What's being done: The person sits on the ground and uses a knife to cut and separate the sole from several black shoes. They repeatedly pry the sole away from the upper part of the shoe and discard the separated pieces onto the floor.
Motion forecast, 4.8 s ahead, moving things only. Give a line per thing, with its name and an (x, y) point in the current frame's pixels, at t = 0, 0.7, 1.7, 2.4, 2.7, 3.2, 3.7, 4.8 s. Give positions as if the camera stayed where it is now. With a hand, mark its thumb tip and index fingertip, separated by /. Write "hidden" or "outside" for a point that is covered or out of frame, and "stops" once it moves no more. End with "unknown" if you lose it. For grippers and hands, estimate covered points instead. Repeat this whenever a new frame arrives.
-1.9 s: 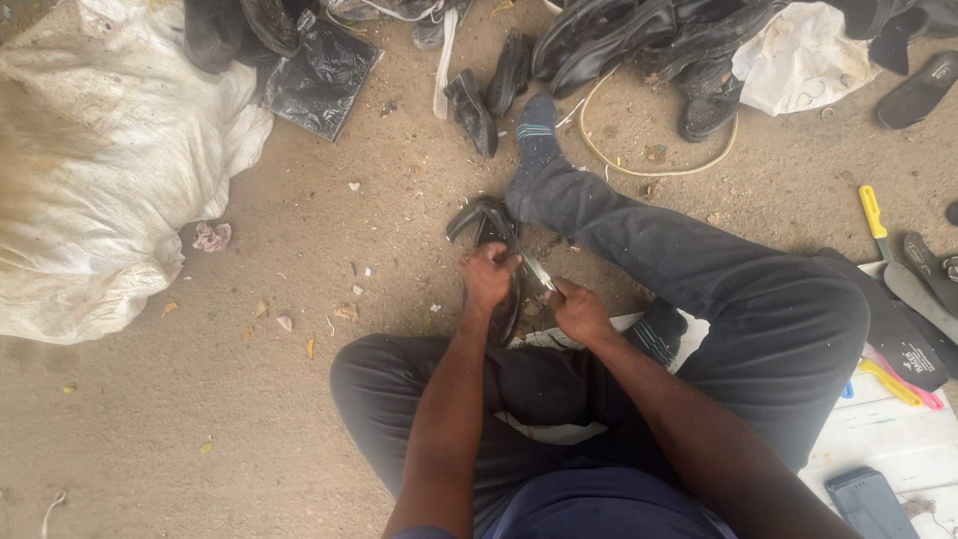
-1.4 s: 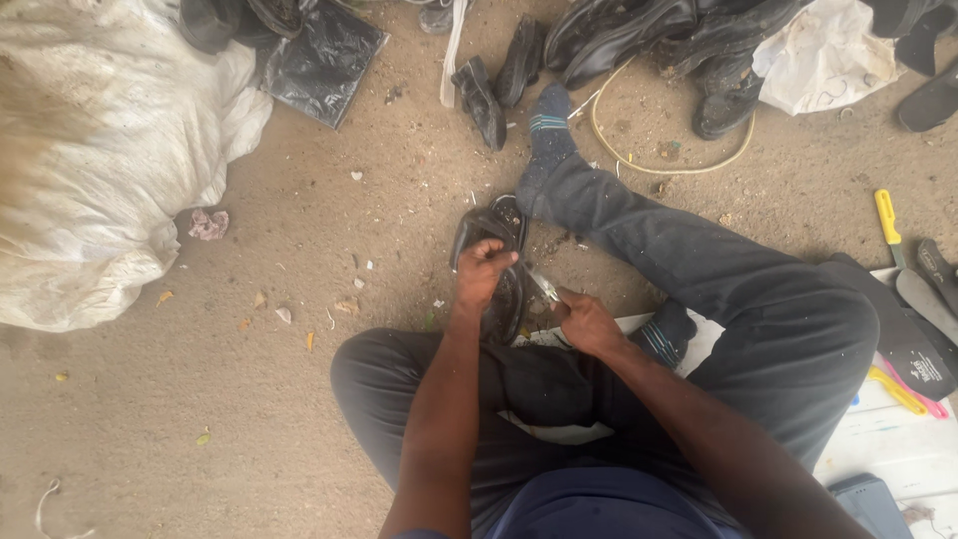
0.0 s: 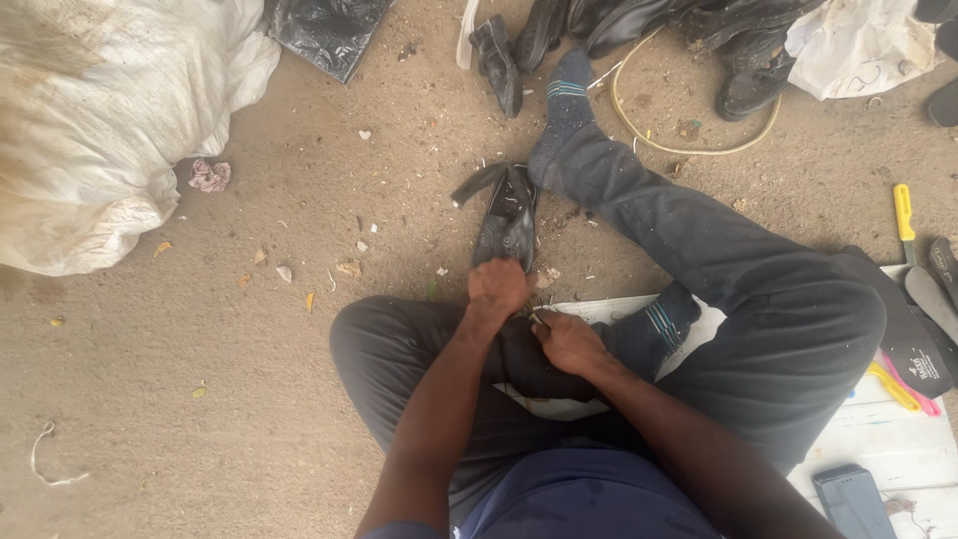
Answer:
knife with steel blade: (536, 316) (559, 269) (511, 250) (485, 187) (525, 233) (521, 247) (565, 255) (541, 256)
large black shoe (sole part): (512, 232) (522, 198) (516, 191) (516, 191) (516, 191) (516, 191) (516, 191) hidden
large black shoe upper: (503, 232) (497, 174) (468, 240) (483, 243) (487, 251) (484, 260) (435, 272) (504, 15)
left hand: (544, 273)/(512, 280) (538, 204)/(526, 220) (458, 258)/(457, 262) (481, 196)/(477, 202) (484, 202)/(478, 205) (475, 210)/(469, 214) (413, 229)/(404, 227) (587, 62)/(570, 67)
right hand: (535, 326)/(540, 325) (570, 296)/(572, 299) (527, 285)/(529, 268) (506, 208)/(501, 184) (530, 241)/(526, 217) (538, 264)/(531, 243) (592, 285)/(587, 264) (560, 272)/(559, 259)

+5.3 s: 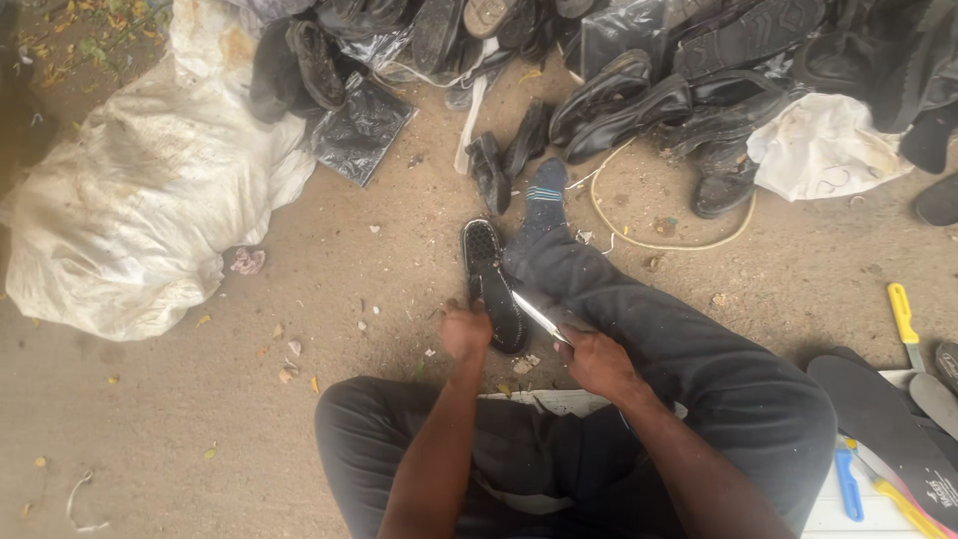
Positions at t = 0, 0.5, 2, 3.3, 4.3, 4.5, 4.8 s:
knife with steel blade: (539, 317) (537, 320) (547, 301) (522, 317) (500, 321) (499, 342) (492, 358)
large black shoe (sole part): (491, 284) (326, 217) hidden hidden hidden hidden hidden
small black shoe (sole part): (489, 172) (489, 172) (483, 277) stops
left hand: (486, 286)/(468, 290) (292, 237)/(282, 230) (487, 289)/(483, 263) (492, 300)/(477, 283) (488, 293)/(471, 279) (488, 292)/(470, 278) (492, 286)/(472, 275)
right hand: (557, 347)/(562, 339) (554, 351)/(557, 329) (562, 336)/(567, 318) (529, 334)/(534, 331) (503, 338)/(499, 344) (501, 346)/(497, 350) (492, 358)/(490, 356)

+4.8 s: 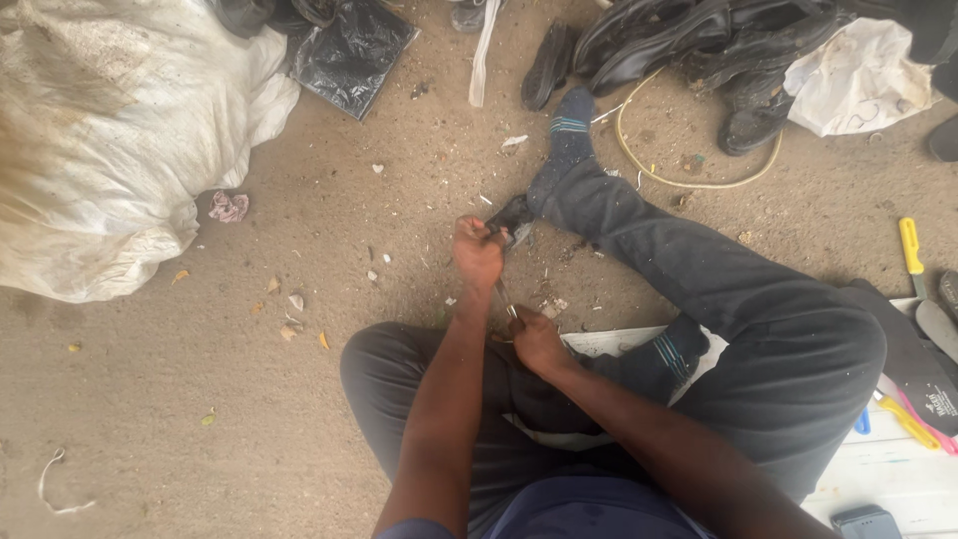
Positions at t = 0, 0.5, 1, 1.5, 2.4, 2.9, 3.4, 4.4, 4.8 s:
knife with steel blade: (507, 304) (533, 289) (546, 261) (547, 265) (543, 300) (536, 296) (553, 269) (552, 293) (550, 300)
small black shoe (sole part): (509, 220) (504, 214) (502, 216) (514, 234) (523, 239) (525, 240) (531, 246) stops
left hand: (504, 230)/(482, 219) (511, 261)/(508, 235) (531, 246)/(521, 232) (533, 243)/(522, 233) (530, 240)/(523, 233) (522, 255)/(525, 242) (534, 262)/(530, 252) (530, 255)/(521, 247) (527, 249)/(517, 241)
right hand: (508, 304)/(504, 303) (534, 300)/(534, 297) (552, 270)/(548, 266) (545, 274)/(547, 273) (540, 308)/(543, 297) (532, 302)/(533, 298) (556, 283)/(553, 278) (557, 310)/(559, 300) (552, 313)/(555, 308)

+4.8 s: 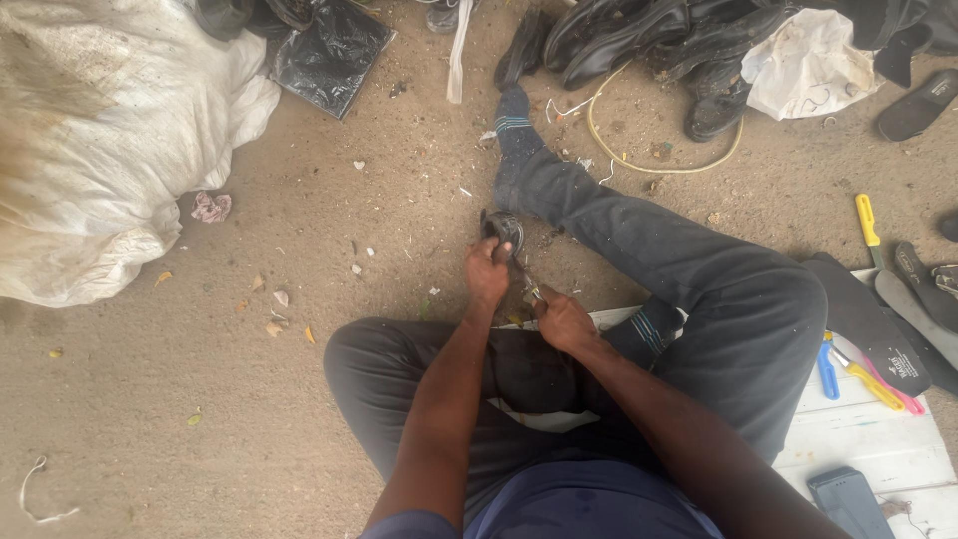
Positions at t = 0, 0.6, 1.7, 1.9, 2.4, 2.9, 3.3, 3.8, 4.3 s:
knife with steel blade: (533, 289) (525, 279) (531, 302) (536, 306) (542, 295) (523, 287) (531, 316) (548, 323) (551, 328)
small black shoe (sole part): (506, 240) (496, 233) (496, 250) (487, 255) (490, 254) (481, 256) (492, 262) (509, 268) (519, 267)
left hand: (508, 239)/(498, 233) (499, 227)/(495, 224) (489, 236)/(481, 225) (491, 273)/(487, 258) (502, 283)/(502, 269) (503, 276)/(494, 270) (508, 271)/(503, 271) (524, 266)/(525, 268) (528, 265)/(530, 264)
right hand: (535, 301)/(538, 297) (524, 285)/(524, 282) (542, 323)/(545, 329) (542, 317)/(543, 318) (546, 310)/(545, 304) (530, 297)/(527, 296) (537, 333)/(539, 333) (552, 345)/(556, 337) (556, 354)/(564, 334)

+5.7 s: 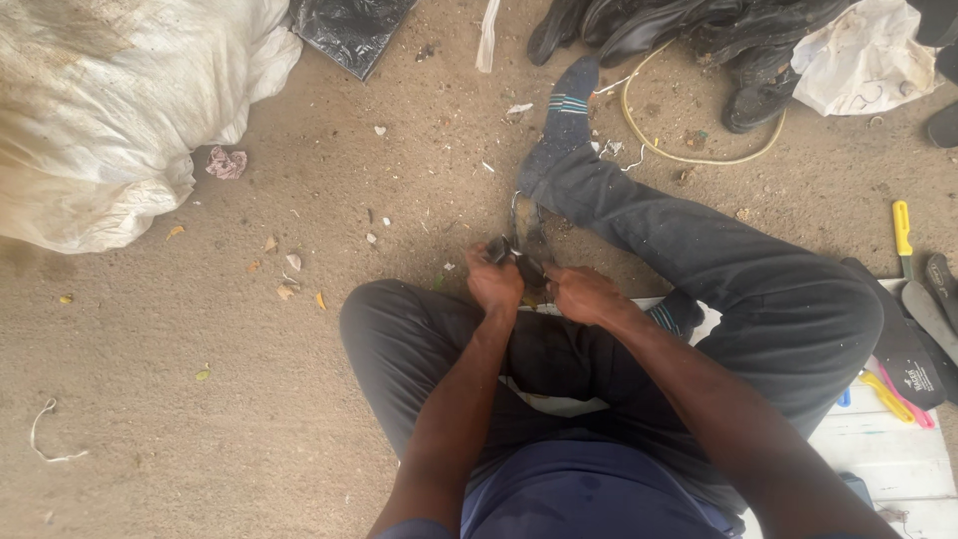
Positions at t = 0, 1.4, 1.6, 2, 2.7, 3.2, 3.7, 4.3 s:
knife with steel blade: (545, 266) (534, 246) (538, 271) (532, 251) (565, 258) (551, 250) (534, 235) (547, 210)
small black shoe (sole part): (527, 247) (520, 238) (527, 232) (525, 230) (518, 225) (520, 212) (507, 205) (503, 208)
small black shoe upper: (506, 258) (505, 246) (492, 251) (495, 258) (504, 215) (496, 217) (491, 224) (388, 194)
left hand: (512, 258)/(485, 247) (502, 245)/(484, 234) (492, 249)/(474, 241) (494, 259)/(476, 255) (539, 243)/(515, 207) (533, 256)/(516, 223) (527, 242)/(501, 208) (396, 202)/(370, 176)
right hand: (549, 284)/(548, 262) (528, 251)/(527, 235) (558, 290)/(550, 282) (553, 274)/(548, 256) (574, 272)/(572, 254) (557, 260)/(553, 241) (555, 258)/(545, 239) (562, 240)/(560, 223)

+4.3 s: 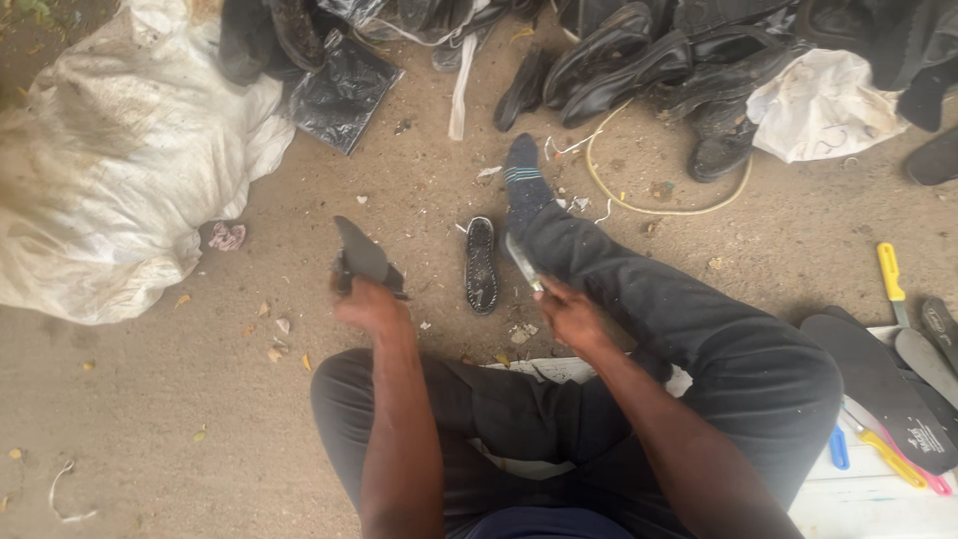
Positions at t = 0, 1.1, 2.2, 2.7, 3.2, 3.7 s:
knife with steel blade: (524, 265) outside (550, 229) (569, 169) (600, 72) (578, 219)
small black shoe (sole part): (481, 265) (481, 269) (442, 298) (452, 299) (499, 357) hidden
pale yellow rubber strip: (662, 213) (662, 213) (509, 216) (495, 178) (541, 158) (553, 274)
black leather shoe: (720, 148) (720, 148) (629, 184) (598, 215) stops
left hand: (371, 268)/(347, 245) (471, 299)/(464, 302) (427, 312)/(416, 302) (435, 312)/(425, 304) (464, 368)/(458, 356) (308, 225)/(297, 240)
right hand: (539, 295)/(539, 276) (838, 173)/(875, 184) (552, 260)/(570, 252) outside/(462, 9) (575, 139)/(574, 156) (565, 279)/(574, 300)

